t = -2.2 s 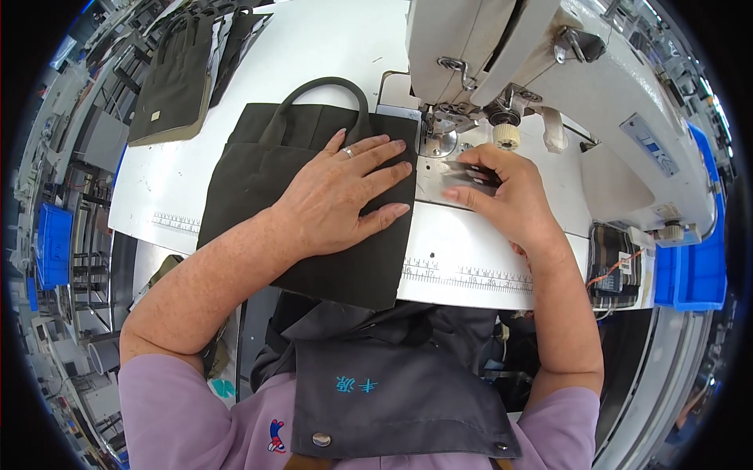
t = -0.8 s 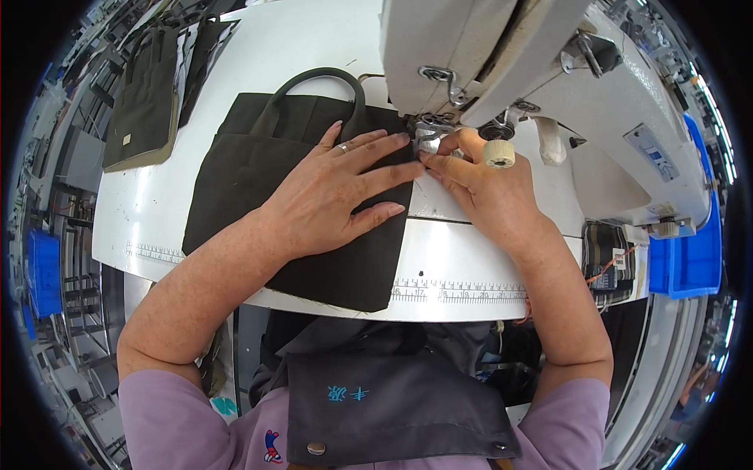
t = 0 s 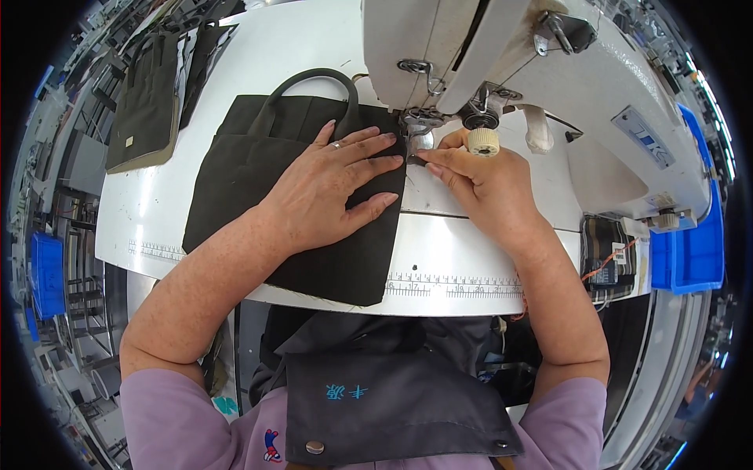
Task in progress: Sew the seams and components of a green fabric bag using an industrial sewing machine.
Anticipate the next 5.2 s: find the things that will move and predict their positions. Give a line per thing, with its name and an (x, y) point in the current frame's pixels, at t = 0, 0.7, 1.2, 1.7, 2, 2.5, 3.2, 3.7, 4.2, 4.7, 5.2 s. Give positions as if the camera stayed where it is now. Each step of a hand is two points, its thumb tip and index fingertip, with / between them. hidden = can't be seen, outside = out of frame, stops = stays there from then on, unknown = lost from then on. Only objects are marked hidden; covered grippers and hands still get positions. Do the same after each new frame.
dark green fabric bag with handles: (299, 190) (297, 190) (300, 179) (300, 173) (305, 167) (301, 169) (301, 176) (301, 164) stops
black thread snips on an orange cord: hidden hidden hidden hidden hidden (507, 130) (505, 122) (447, 180) (451, 183) (447, 180) (450, 176)
left hand: (381, 198)/(395, 161) (385, 197)/(395, 156) (388, 180)/(394, 143) (387, 171)/(389, 136) (389, 166)/(391, 132) (390, 170)/(391, 132) (381, 177)/(391, 138) (387, 166)/(388, 130) (384, 158)/(389, 126) (381, 152)/(387, 122) (371, 192)/(385, 148)
right hand: (430, 172)/(426, 160) (425, 172)/(424, 159) (426, 153)/(428, 145) (422, 147)/(436, 140) (431, 144)/(444, 140) (469, 121)/(466, 124) (470, 113)/(459, 117) (444, 180)/(420, 149) (446, 180)/(420, 133) (448, 177)/(424, 150) (441, 180)/(434, 158)

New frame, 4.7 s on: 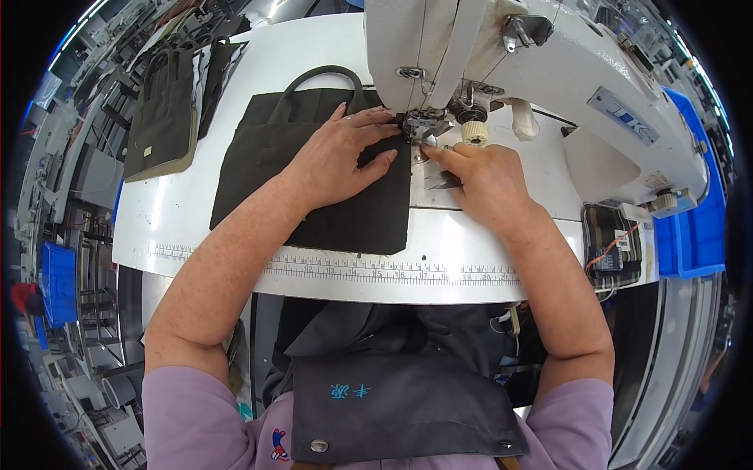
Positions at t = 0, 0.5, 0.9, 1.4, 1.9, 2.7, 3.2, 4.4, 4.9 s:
dark green fabric bag with handles: (314, 166) (315, 166) (322, 162) (327, 161) (341, 161) (331, 164) (312, 167) (353, 147) (342, 133)
black thread snips on an orange cord: (451, 180) (453, 176) (448, 172) (441, 180) (442, 161) (425, 187) (421, 196) hidden hidden
left hand: (388, 156)/(393, 129) (381, 192)/(391, 151) (347, 243)/(381, 214) (334, 237)/(358, 205) (327, 175)/(314, 179) (321, 125)/(317, 128) (311, 103)/(327, 115) (449, 193)/(435, 166) (444, 184)/(436, 149)
right hand: (452, 177)/(428, 152) (445, 179)/(437, 159) (433, 173)/(443, 158) (435, 184)/(426, 158) (430, 172)/(432, 151) (426, 183)/(405, 161) (425, 178)/(406, 161) (477, 165)/(465, 153) (451, 158)/(438, 145)

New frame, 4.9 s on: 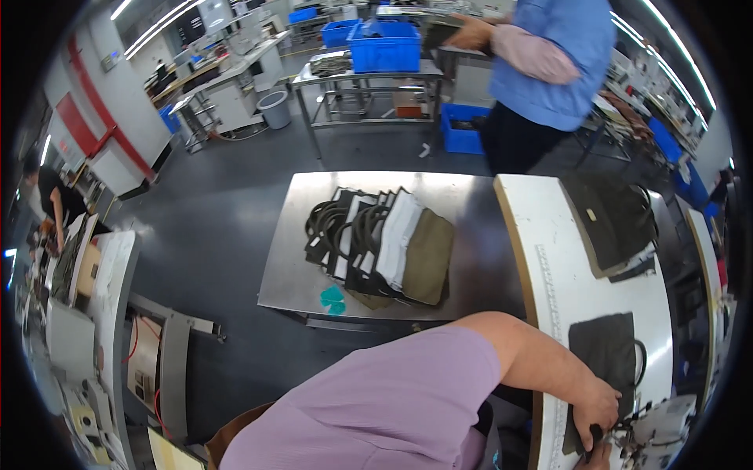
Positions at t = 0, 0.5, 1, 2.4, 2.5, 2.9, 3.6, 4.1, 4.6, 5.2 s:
black thread snips on an orange cord: hidden (574, 440) (570, 446) (573, 451) (573, 451) (580, 448) (562, 462) stops
left hand: (581, 447)/(595, 431) (574, 433)/(594, 423) (590, 413)/(599, 419) (550, 437)/(593, 426) (551, 437)/(593, 426) (571, 431)/(602, 417) (570, 428)/(577, 432) (566, 428)/(573, 434) (564, 429)/(574, 433) (574, 426)/(583, 428)
right hand: (593, 444)/(600, 433) (572, 447)/(586, 434) (570, 445)/(587, 431) (571, 450)/(590, 431) (570, 450)/(589, 431) (578, 444)/(597, 427) (565, 456)/(575, 443) (562, 460)/(570, 449) (564, 457)/(573, 450) (575, 447)/(582, 442)

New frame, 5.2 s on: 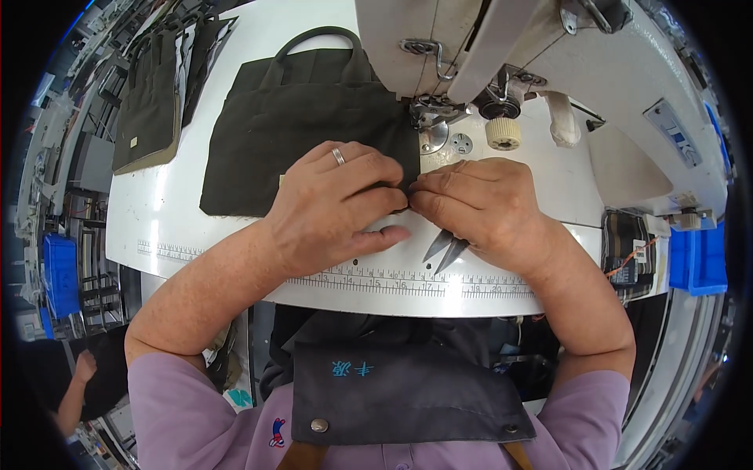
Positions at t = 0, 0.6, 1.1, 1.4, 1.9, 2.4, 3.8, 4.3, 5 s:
dark green fabric bag with handles: (311, 134) (310, 131) (310, 109) (310, 91) (307, 85) (288, 153) (319, 229) stops
black thread snips on an orange cord: (448, 248) (447, 258) (463, 202) (460, 185) (463, 182) (461, 181) (478, 139) (526, 171) (526, 171)
left hand: (382, 212)/(388, 202) (371, 232)/(403, 215) (379, 202)/(411, 189) (386, 159)/(412, 149) (384, 147)/(407, 140) (389, 187)/(405, 154) (393, 195)/(402, 143) (367, 340)/(402, 274) (371, 318)/(398, 287)
right hand: (431, 213)/(423, 202) (436, 225)/(424, 213) (440, 204)/(429, 186) (447, 183)/(429, 146) (447, 176)/(429, 142) (445, 174)/(428, 135) (465, 141)/(462, 118) (510, 182)/(511, 145) (383, 322)/(380, 333)

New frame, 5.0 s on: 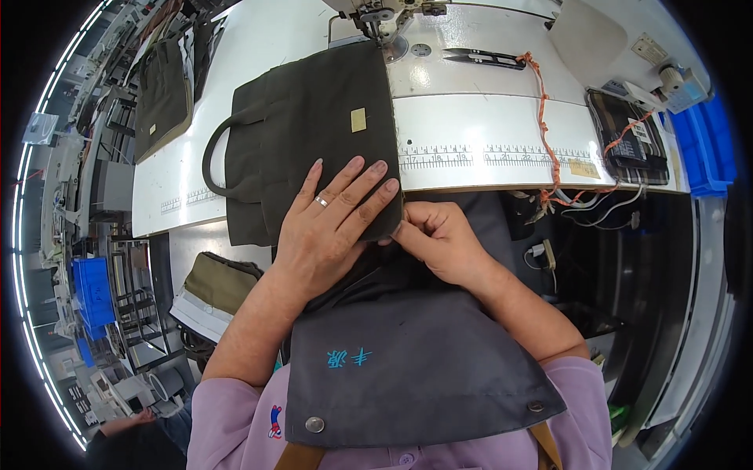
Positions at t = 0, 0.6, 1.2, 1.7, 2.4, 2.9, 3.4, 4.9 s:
dark green fabric bag with handles: (315, 143) (318, 143) (312, 142) (309, 123) (307, 73) (304, 66) (307, 66) (288, 67)
left hand: (376, 227)/(393, 184) (369, 213)/(390, 180) (385, 182)/(391, 128) (385, 159)/(394, 109) (382, 91)/(390, 67) (344, 136)/(374, 107) (331, 151)/(388, 127) (335, 97)/(375, 63)
right hand: (386, 224)/(386, 239) (418, 219)/(410, 197) (421, 231)/(408, 214) (414, 203)/(403, 190) (405, 120)/(406, 109) (403, 112)/(406, 103) (410, 122)/(409, 112) (408, 85)/(397, 63)

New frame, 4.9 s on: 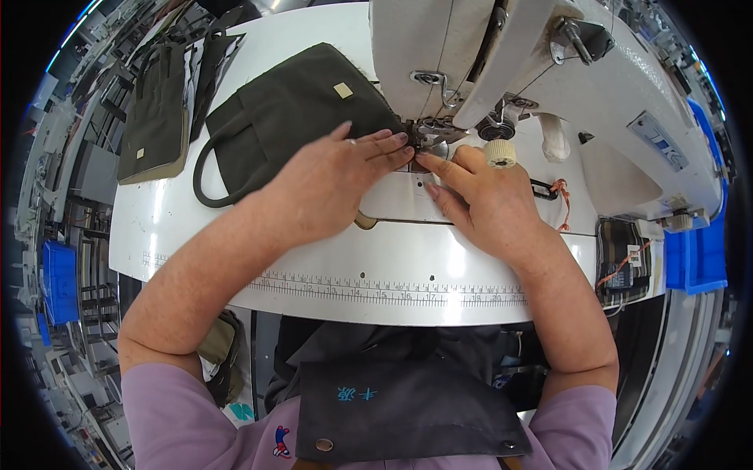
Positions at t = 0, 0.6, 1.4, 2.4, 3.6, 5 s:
dark green fabric bag with handles: (304, 135) (296, 143) (292, 178) (312, 227) (321, 227) (314, 196)
left hand: (351, 184)/(402, 151) (393, 206)/(402, 145) (396, 230)/(404, 150) (398, 247)/(402, 180) (386, 274)/(402, 237) (381, 244)/(405, 208)
right hand: (434, 190)/(427, 161) (432, 187)/(429, 161) (438, 184)/(434, 160) (437, 182)/(431, 159) (442, 174)/(441, 167) (441, 207)/(430, 193)

